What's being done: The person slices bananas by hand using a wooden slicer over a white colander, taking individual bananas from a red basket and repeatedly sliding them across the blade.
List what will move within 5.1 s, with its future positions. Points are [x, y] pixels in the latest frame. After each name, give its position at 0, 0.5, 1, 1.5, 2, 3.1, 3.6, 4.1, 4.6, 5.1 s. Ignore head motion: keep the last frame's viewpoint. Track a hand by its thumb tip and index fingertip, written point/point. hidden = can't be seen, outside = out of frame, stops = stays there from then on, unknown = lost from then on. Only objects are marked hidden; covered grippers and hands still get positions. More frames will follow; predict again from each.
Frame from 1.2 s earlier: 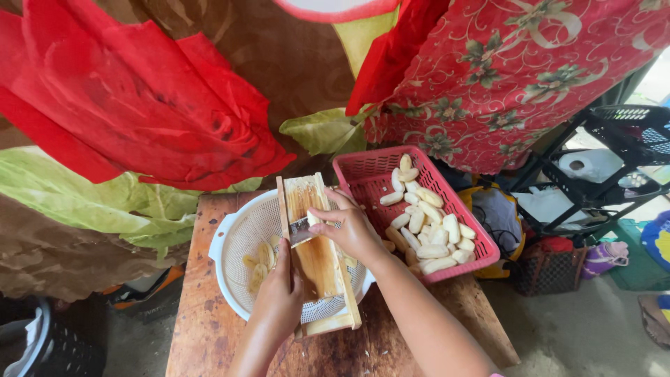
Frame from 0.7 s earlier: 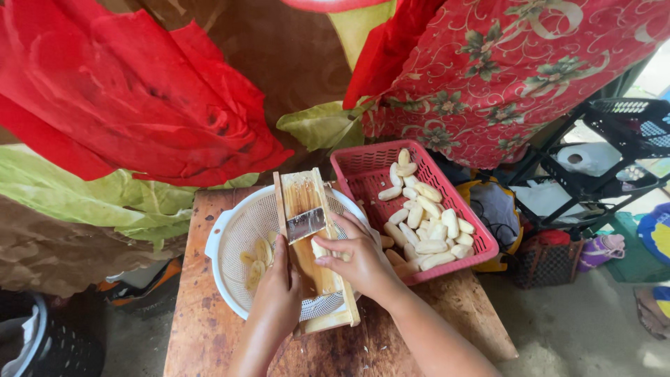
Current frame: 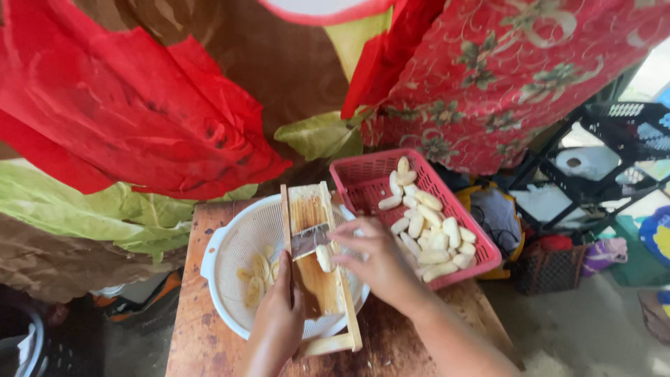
peeled banana piece: [326, 258] [320, 247] [315, 253] [315, 248] [304, 227] [308, 230] [312, 227] [310, 227] [308, 253] [308, 238]
wooden slicer: [318, 267] [315, 259] [317, 259] [314, 258] [308, 255] stops
left hand: [295, 284]/[281, 247] [294, 277]/[278, 245] [296, 274]/[278, 243] [294, 275]/[276, 242] [290, 273]/[271, 243] stops
right hand: [338, 251]/[333, 229] [320, 264]/[315, 241] [313, 270]/[311, 247] [314, 261]/[311, 236] [306, 235]/[308, 210] [318, 246]/[319, 239] [329, 170]/[339, 168] [315, 217]/[308, 203] [311, 265]/[304, 248] [311, 249]/[305, 232]

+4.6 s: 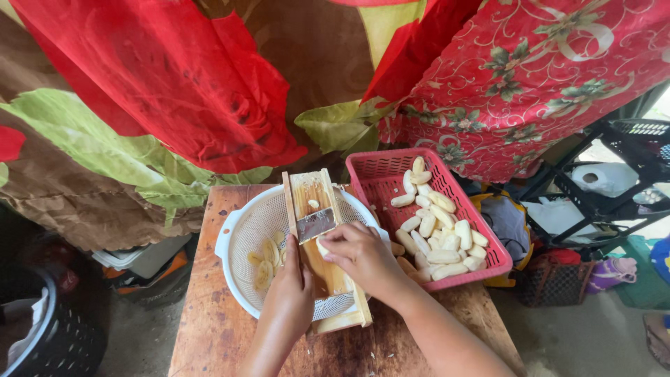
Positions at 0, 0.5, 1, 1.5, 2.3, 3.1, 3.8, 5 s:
peeled banana piece: [325, 247] [324, 233] [321, 218] [324, 220] [325, 219] [323, 245] [319, 223] [323, 237]
right hand: [327, 258]/[321, 242] [326, 244]/[321, 227] [320, 227]/[319, 211] [325, 216]/[319, 207] [329, 176]/[327, 175] [326, 261]/[324, 246] [322, 229]/[321, 215] [324, 243]/[325, 229]

